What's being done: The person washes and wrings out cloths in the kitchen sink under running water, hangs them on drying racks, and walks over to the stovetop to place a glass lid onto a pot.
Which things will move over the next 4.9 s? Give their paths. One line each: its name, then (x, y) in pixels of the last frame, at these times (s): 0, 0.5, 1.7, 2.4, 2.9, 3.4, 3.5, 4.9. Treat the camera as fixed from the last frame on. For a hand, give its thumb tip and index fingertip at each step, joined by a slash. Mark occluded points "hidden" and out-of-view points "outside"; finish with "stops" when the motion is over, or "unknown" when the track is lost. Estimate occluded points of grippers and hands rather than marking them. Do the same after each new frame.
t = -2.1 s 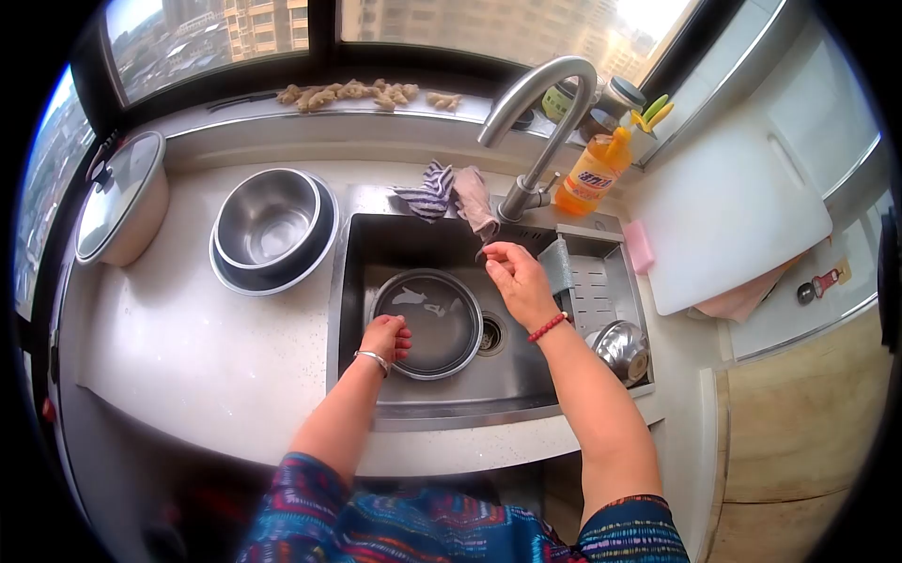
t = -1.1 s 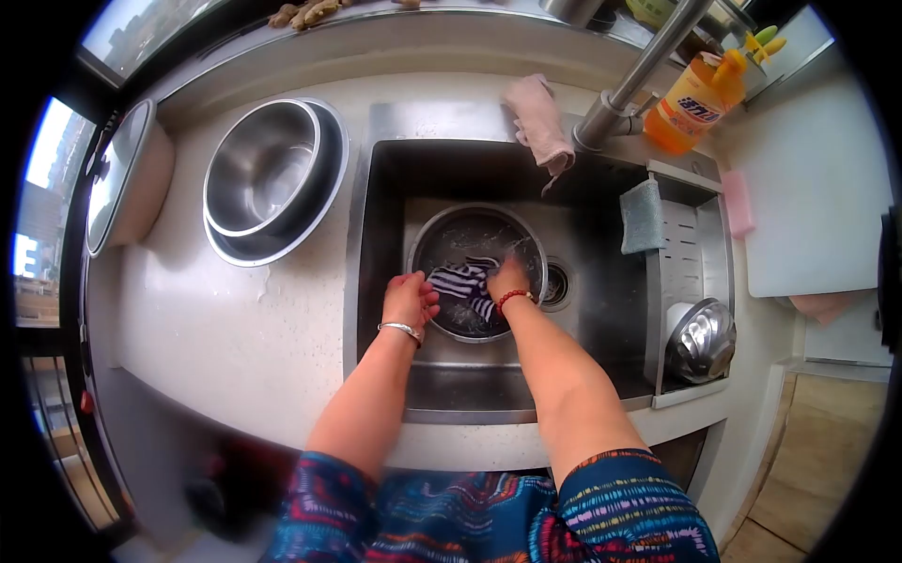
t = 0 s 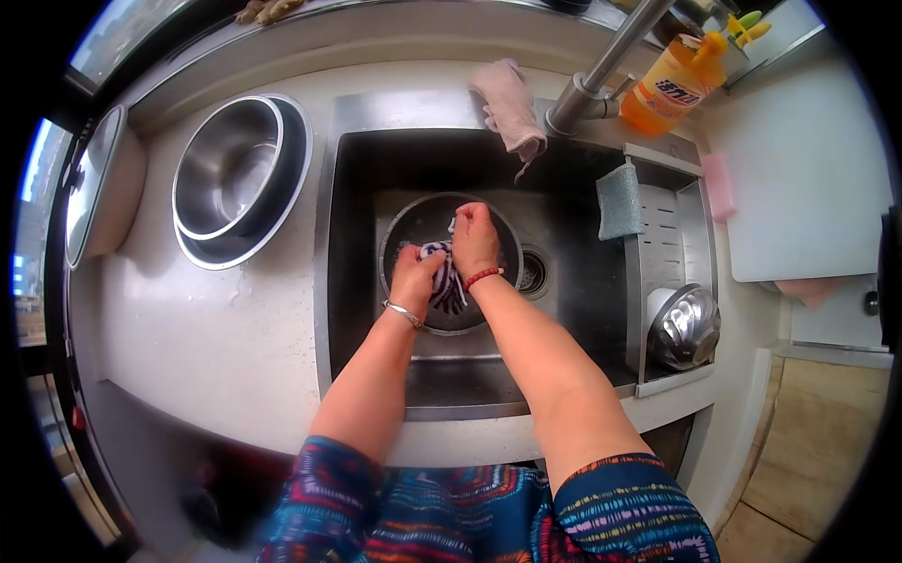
purple and white striped cloth: (443, 274) (434, 272) (426, 280) (422, 284) (448, 268) (402, 272) (405, 257) (444, 279)
left hand: (435, 251)/(433, 251) (413, 247)/(424, 264) (404, 243)/(393, 249) (405, 251)/(420, 248) (416, 244)/(410, 240) (401, 242)/(427, 261) (393, 255)/(415, 259) (411, 230)/(423, 227)
right hand: (461, 213)/(464, 210) (431, 272)/(444, 264) (454, 275)/(455, 255) (403, 255)/(401, 246) (479, 237)/(487, 233) (379, 288)/(399, 288) (380, 276)/(394, 282) (473, 264)/(456, 248)

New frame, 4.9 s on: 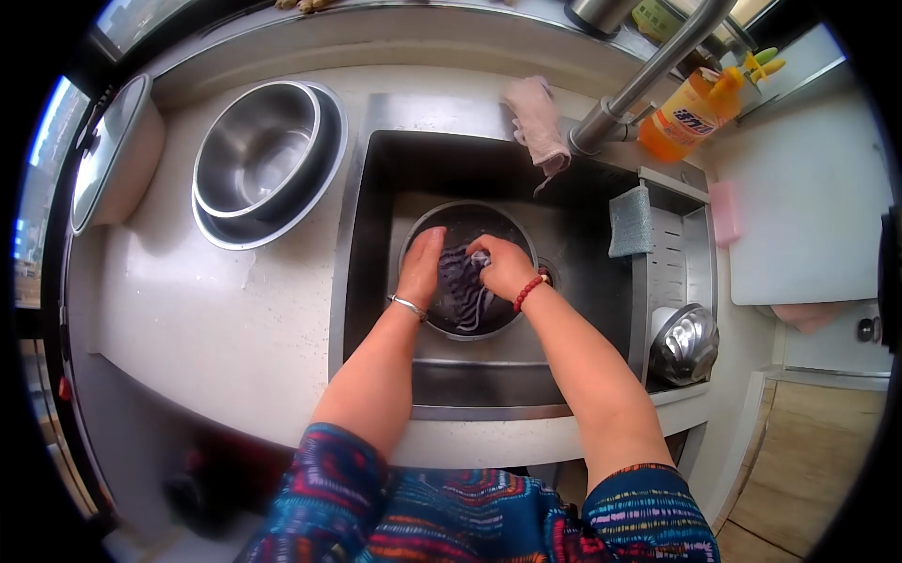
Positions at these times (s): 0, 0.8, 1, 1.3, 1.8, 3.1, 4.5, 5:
purple and white striped cloth: (462, 281) (448, 258) (462, 297) (491, 311) hidden hidden (474, 248) (501, 303)
left hand: (434, 231)/(443, 231) (463, 269)/(465, 255) (487, 317)/(484, 299) (492, 330)/(490, 315) (492, 326)/(497, 306) (504, 335)/(499, 324) (478, 279)/(447, 262) (491, 337)/(481, 292)
right hand: (489, 270)/(473, 253) (484, 321)/(457, 305) (490, 298)/(454, 277) (492, 293)/(469, 266) (487, 354)/(485, 324) (510, 316)/(510, 309) (577, 340)/(524, 278) (497, 311)/(509, 251)

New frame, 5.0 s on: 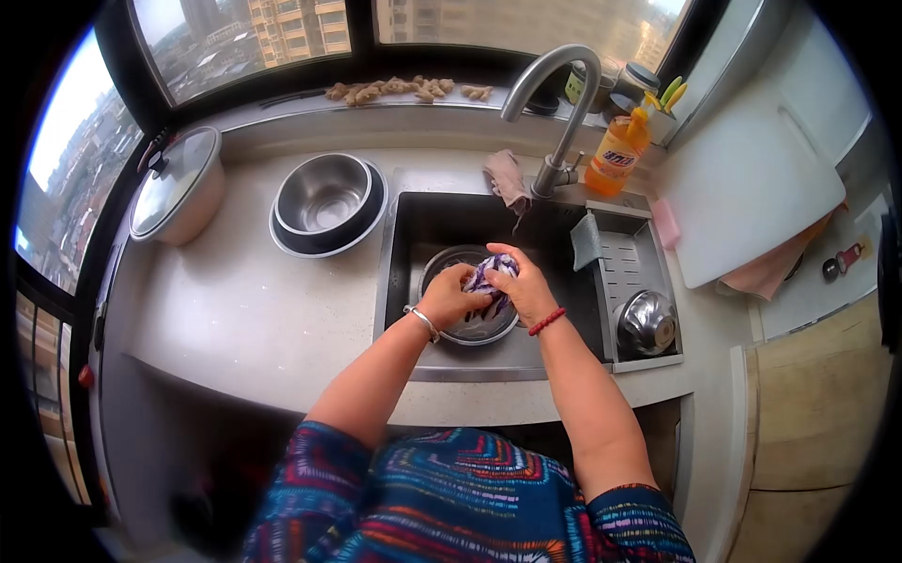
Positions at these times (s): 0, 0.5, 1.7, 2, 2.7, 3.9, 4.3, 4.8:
purple and white striped cloth: (489, 277) (484, 284) (462, 328) (492, 347) (467, 323) (603, 47) (575, 91) (575, 91)
left hand: (485, 299)/(477, 276) (446, 250)/(444, 255) (499, 292)/(517, 305) (515, 295)/(538, 309) (469, 343)/(485, 303) (467, 319)/(472, 311) (448, 302)/(453, 299) (429, 281)/(434, 280)
right hand: (486, 276)/(491, 248) (508, 278)/(502, 280) (427, 318)/(438, 319) (389, 348)/(403, 341) (451, 335)/(426, 324) (613, 47)/(608, 34) (631, 83)/(631, 81) (496, 214)/(504, 205)

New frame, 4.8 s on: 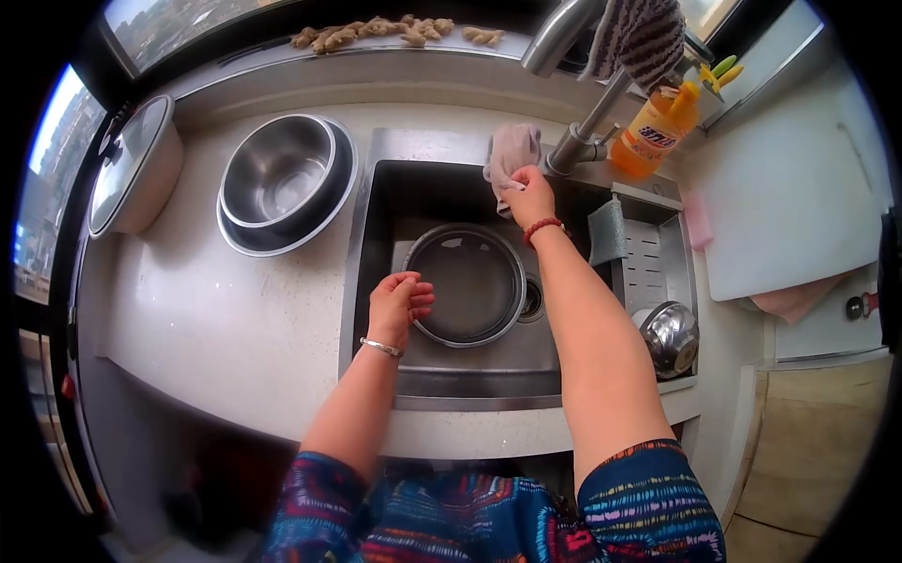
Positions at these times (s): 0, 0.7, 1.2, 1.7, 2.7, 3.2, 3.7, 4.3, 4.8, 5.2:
pale pink cloth: (510, 160) (470, 274) (448, 286) (442, 277) (452, 274) (430, 264) (444, 281) (450, 290) (452, 295) (464, 286)
left hand: (410, 279)/(417, 277) (416, 287)/(417, 283) (428, 273)/(420, 279) (425, 272)/(442, 269) (429, 253)/(419, 259) (441, 268)/(452, 265) (439, 264)/(455, 271) (437, 261)/(426, 269) (441, 266)/(457, 262) (451, 269)/(450, 269)
right hand: (501, 193)/(512, 182) (499, 251)/(500, 248) (464, 308)/(460, 269) (408, 302)/(406, 295) (469, 297)/(470, 279) (436, 274)/(439, 270) (447, 267)/(445, 266) (462, 299)/(463, 290) (451, 257)/(454, 243) (481, 253)/(479, 262)

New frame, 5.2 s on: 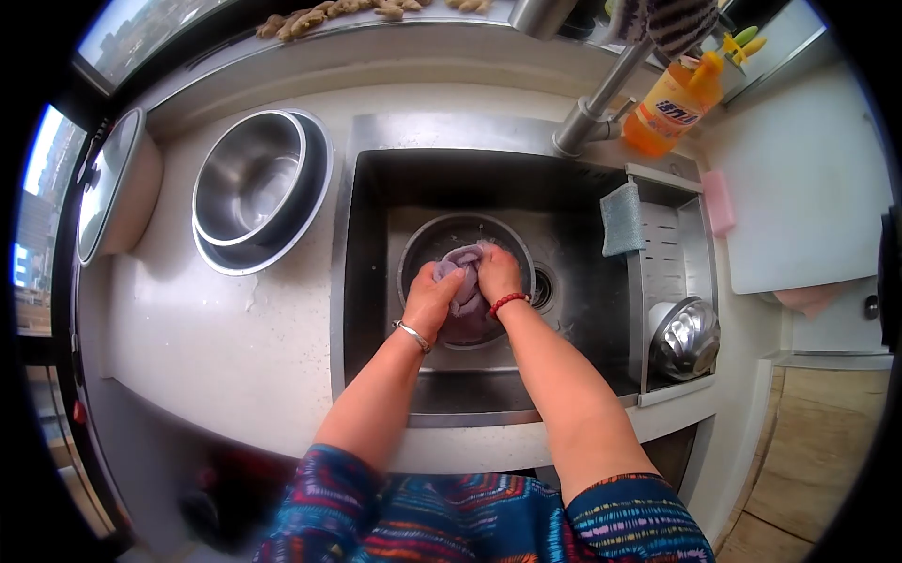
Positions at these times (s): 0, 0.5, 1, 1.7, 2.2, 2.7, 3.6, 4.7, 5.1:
pale pink cloth: (464, 284) (445, 278) (420, 273) (453, 278) (482, 279) (485, 300) (501, 330) (475, 325) (482, 277)
left hand: (448, 269)/(448, 268) (436, 267)/(412, 261) (434, 264)/(452, 262) (418, 266)/(399, 252) (486, 310)/(471, 275) (475, 303)/(478, 291) (408, 291)/(418, 279) (461, 264)/(465, 253) (473, 270)/(462, 227)
right hand: (482, 247)/(480, 256) (474, 296)/(468, 282) (418, 274)/(426, 269) (490, 284)/(488, 259) (491, 290)/(491, 274) (495, 332)/(498, 305) (587, 261)/(629, 276) (498, 293)/(489, 259) (476, 259)/(480, 236)

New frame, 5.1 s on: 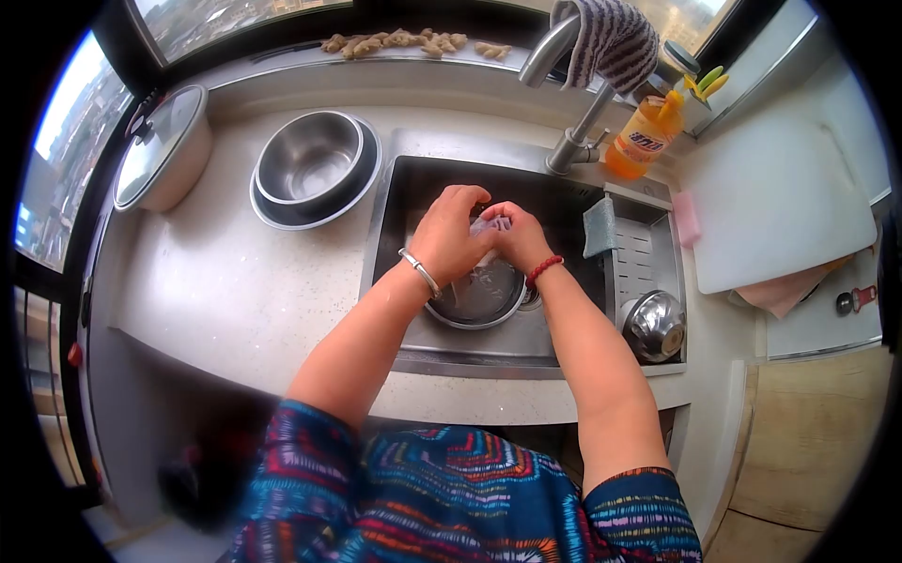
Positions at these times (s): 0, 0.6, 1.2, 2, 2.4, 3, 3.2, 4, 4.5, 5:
pale pink cloth: (488, 242) (453, 268) (468, 276) (479, 271) (458, 250) (472, 250) (477, 256) (468, 254) (480, 262) (474, 255)
left hand: (484, 228)/(478, 200) (427, 283)/(424, 275) (427, 272)/(433, 281) (454, 261)/(467, 261) (442, 237)/(460, 229) (488, 280)/(486, 269) (476, 291)/(469, 282) (457, 241)/(491, 255) (497, 279)/(492, 278) (497, 289)/(482, 286)
right hand: (483, 234)/(488, 218) (478, 277)/(476, 277) (489, 259)/(484, 254) (529, 245)/(542, 235) (506, 245)/(474, 259) (467, 236)/(477, 206) (467, 243)/(477, 212) (511, 243)/(481, 216) (470, 232)/(485, 231) (472, 258)/(472, 239)

